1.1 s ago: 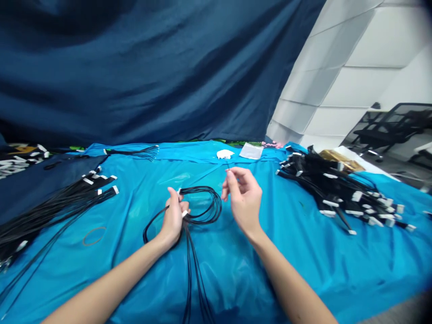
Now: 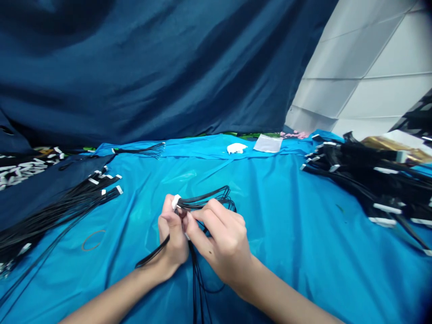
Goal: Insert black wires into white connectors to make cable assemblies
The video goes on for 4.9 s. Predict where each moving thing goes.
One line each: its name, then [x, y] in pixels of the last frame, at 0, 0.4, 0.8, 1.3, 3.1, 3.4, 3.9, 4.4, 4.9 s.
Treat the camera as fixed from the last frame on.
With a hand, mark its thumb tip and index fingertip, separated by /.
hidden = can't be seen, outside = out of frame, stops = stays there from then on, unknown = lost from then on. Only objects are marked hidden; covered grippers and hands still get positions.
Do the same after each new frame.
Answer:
right hand: [191, 218]/[191, 229] [191, 220]/[195, 235] [189, 220]/[195, 235] [189, 222]/[195, 237] [193, 220]/[197, 235] [192, 221]/[195, 234] [192, 220]/[195, 233] [193, 220]/[195, 233] [195, 218]/[195, 228]

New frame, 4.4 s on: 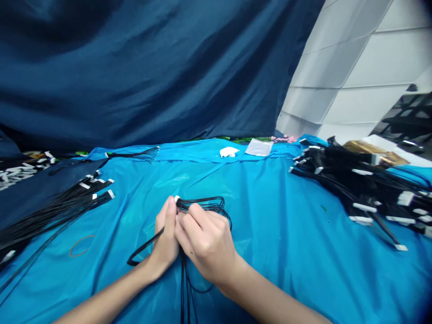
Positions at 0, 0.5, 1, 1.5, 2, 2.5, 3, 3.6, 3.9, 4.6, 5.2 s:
black wire harness with white connectors: [180, 238] [180, 239] [183, 241] [183, 241] [184, 239] [178, 229] [172, 221] [173, 228] [175, 232] [178, 235] [178, 237]
left hand: [173, 201]/[176, 210] [175, 199]/[177, 215] [179, 198]/[183, 212] [183, 197]/[186, 213] [182, 198]/[185, 221] [174, 189]/[180, 210] [169, 190]/[176, 207] [167, 190]/[177, 210] [168, 193]/[179, 211] [169, 195]/[182, 215] [166, 193]/[182, 213]
right hand: [180, 221]/[184, 234] [183, 220]/[183, 230] [183, 219]/[183, 225] [183, 218]/[182, 220] [187, 210]/[189, 223] [184, 210]/[184, 217] [181, 214]/[180, 216] [192, 201]/[190, 203] [185, 210]/[184, 211] [189, 208]/[185, 207] [188, 202]/[185, 205]

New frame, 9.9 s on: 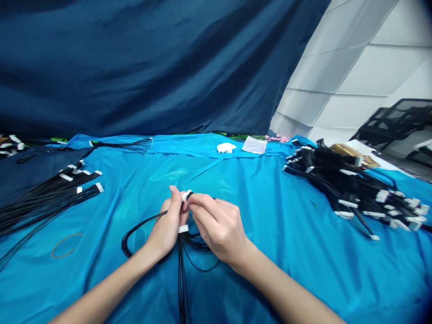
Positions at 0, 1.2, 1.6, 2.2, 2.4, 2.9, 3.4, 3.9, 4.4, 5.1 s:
black wire harness with white connectors: [184, 231] [168, 213] [168, 213] [183, 232] [184, 233] [186, 232] [185, 233] [186, 233] [189, 236] [189, 236]
left hand: [177, 187]/[186, 213] [146, 174]/[166, 195] [143, 176]/[166, 196] [159, 197]/[177, 210] [161, 198]/[178, 211] [166, 202]/[179, 214] [169, 203]/[181, 213] [172, 204]/[182, 214] [181, 204]/[188, 217] [179, 194]/[188, 218]
right hand: [194, 211]/[188, 213] [251, 170]/[250, 171] [254, 166]/[249, 169] [190, 208]/[188, 212] [190, 207]/[190, 213] [190, 210]/[190, 216] [189, 211]/[192, 220] [190, 211]/[191, 220] [192, 209]/[190, 215] [195, 205]/[193, 213]

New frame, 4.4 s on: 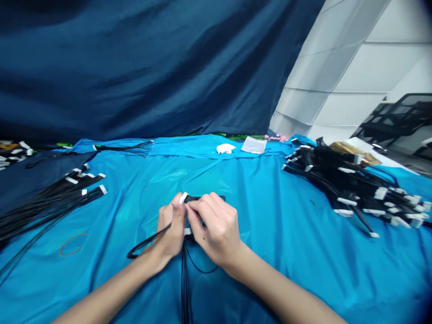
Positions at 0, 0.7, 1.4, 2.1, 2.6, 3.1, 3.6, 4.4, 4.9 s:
black wire harness with white connectors: [187, 233] [188, 234] [185, 233] [184, 233] [186, 236] [182, 226] [169, 214] [172, 216] [174, 220]
left hand: [179, 203]/[187, 215] [177, 194]/[187, 217] [173, 192]/[183, 213] [174, 193]/[182, 214] [177, 194]/[184, 217] [172, 185]/[181, 208] [163, 179]/[172, 199] [172, 187]/[177, 204] unknown
right hand: [190, 208]/[189, 214] [193, 204]/[192, 211] [193, 205]/[190, 212] [191, 207]/[188, 211] [190, 208]/[188, 211] [190, 205]/[184, 200] [176, 230]/[169, 228] [176, 225]/[170, 225] [235, 163]/[232, 161]

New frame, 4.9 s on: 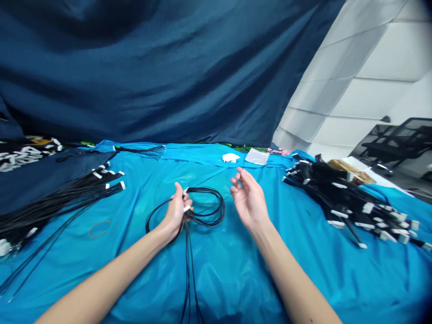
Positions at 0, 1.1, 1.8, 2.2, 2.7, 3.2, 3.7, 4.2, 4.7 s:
black wire harness with white connectors: [188, 213] [193, 222] [194, 223] [194, 223] [196, 226] [185, 213] [185, 213] [186, 211] [192, 218]
right hand: [241, 171]/[238, 169] [199, 208]/[195, 205] [201, 206]/[199, 205] [201, 207]/[196, 203] [204, 206]/[197, 204] [187, 229]/[180, 224] [188, 223]/[182, 220] [190, 216]/[184, 218] [241, 174]/[236, 166]

